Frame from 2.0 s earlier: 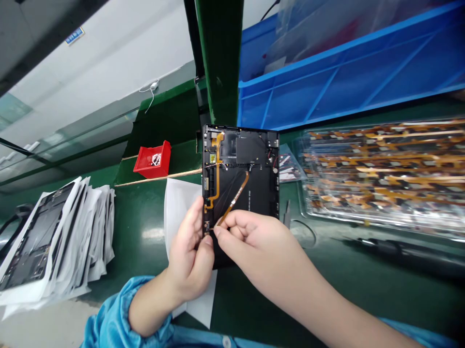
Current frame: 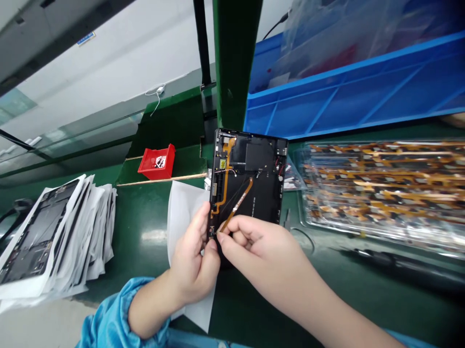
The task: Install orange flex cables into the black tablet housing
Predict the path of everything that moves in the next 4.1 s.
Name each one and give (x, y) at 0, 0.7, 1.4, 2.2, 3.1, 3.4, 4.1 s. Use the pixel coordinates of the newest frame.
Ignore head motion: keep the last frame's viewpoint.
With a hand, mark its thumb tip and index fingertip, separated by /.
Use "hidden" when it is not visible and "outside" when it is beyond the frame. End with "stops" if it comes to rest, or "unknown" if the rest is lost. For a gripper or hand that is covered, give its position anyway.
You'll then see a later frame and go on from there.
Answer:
black tablet housing: (246, 198) (241, 196) (237, 196) (237, 196) (238, 196) (240, 196) (245, 198)
right hand: (222, 236)/(229, 251) (221, 237)/(227, 254) (218, 237)/(223, 256) (219, 238)/(223, 254) (217, 240)/(221, 256) (217, 240)/(223, 257) (214, 239)/(218, 255)

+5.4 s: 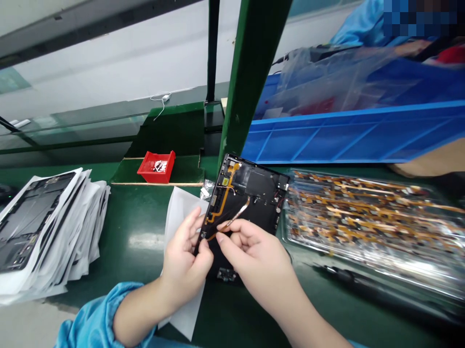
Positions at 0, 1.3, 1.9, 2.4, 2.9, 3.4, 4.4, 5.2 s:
black tablet housing: (242, 220) (243, 255) (229, 300) (224, 290) (226, 284) (226, 283) stops
orange flex cable: (237, 215) (241, 226) (211, 244) (220, 231) (220, 222) (223, 221) (219, 229) (218, 228)
left hand: (207, 241)/(201, 207) (205, 233)/(217, 216) (206, 244)/(218, 245) (209, 237)/(208, 247) (210, 241)/(210, 246) (213, 239)/(208, 239) (202, 243)/(199, 254) (207, 240)/(197, 251)
right hand: (218, 234)/(218, 238) (223, 239)/(220, 234) (211, 242)/(207, 243) (208, 232)/(214, 249) (212, 230)/(217, 238) (213, 228)/(219, 242) (209, 238)/(211, 248) (210, 234)/(213, 246)

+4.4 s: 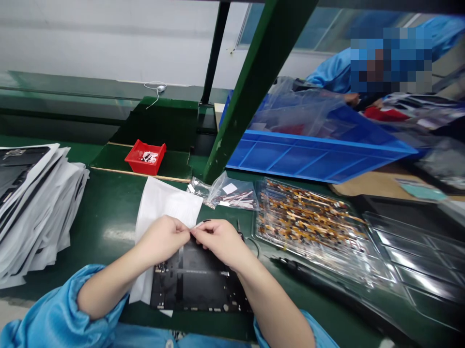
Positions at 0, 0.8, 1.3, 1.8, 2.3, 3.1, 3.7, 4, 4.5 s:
orange flex cable: (202, 223) (202, 223) (201, 222) (201, 223) (203, 219) (202, 219) (200, 221) (198, 226) (200, 238)
left hand: (185, 235)/(181, 245) (190, 233)/(180, 242) (188, 233)/(187, 240) (189, 232)/(187, 238) (180, 239)/(181, 243) (149, 194)/(149, 198) (143, 166)/(143, 170) (171, 229)/(174, 225) (179, 240)/(182, 235)
right hand: (193, 231)/(193, 240) (193, 227)/(194, 238) (194, 227)/(194, 238) (193, 227)/(195, 238) (199, 223)/(198, 231) (197, 222)/(200, 234) (196, 223)/(197, 234) (194, 226)/(193, 230) (202, 242)/(199, 237)

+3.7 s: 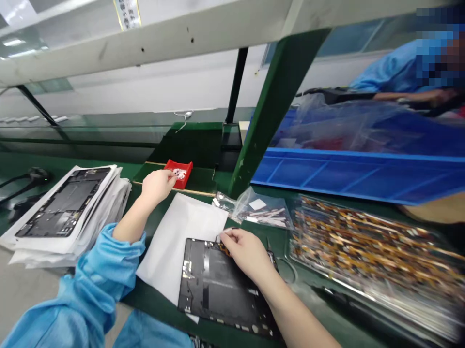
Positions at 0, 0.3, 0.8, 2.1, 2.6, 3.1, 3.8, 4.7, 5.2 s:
black tablet housing: (228, 284) (228, 284) (229, 283) (234, 282) (231, 290) (230, 290) (231, 295) stops
orange flex cable: (227, 232) (225, 237) (227, 250) (230, 270) stops
black tweezers: (268, 246) (268, 246) (268, 246) hidden hidden (248, 234) (251, 236) (244, 257) (240, 256)
left hand: (175, 179)/(175, 182) (199, 236)/(201, 233) (206, 248)/(208, 244) (193, 309)/(199, 304) (189, 309)/(179, 311) (204, 273)/(214, 272) (213, 274)/(210, 256) (212, 278)/(211, 256) (209, 279)/(211, 255)
right hand: (222, 233)/(224, 245) (220, 236)/(220, 241) (229, 251)/(226, 248) (272, 243)/(274, 249) (267, 234)/(270, 238) (243, 215)/(241, 210) (226, 231)/(218, 233) (232, 255)/(229, 251) (229, 254)/(225, 251)

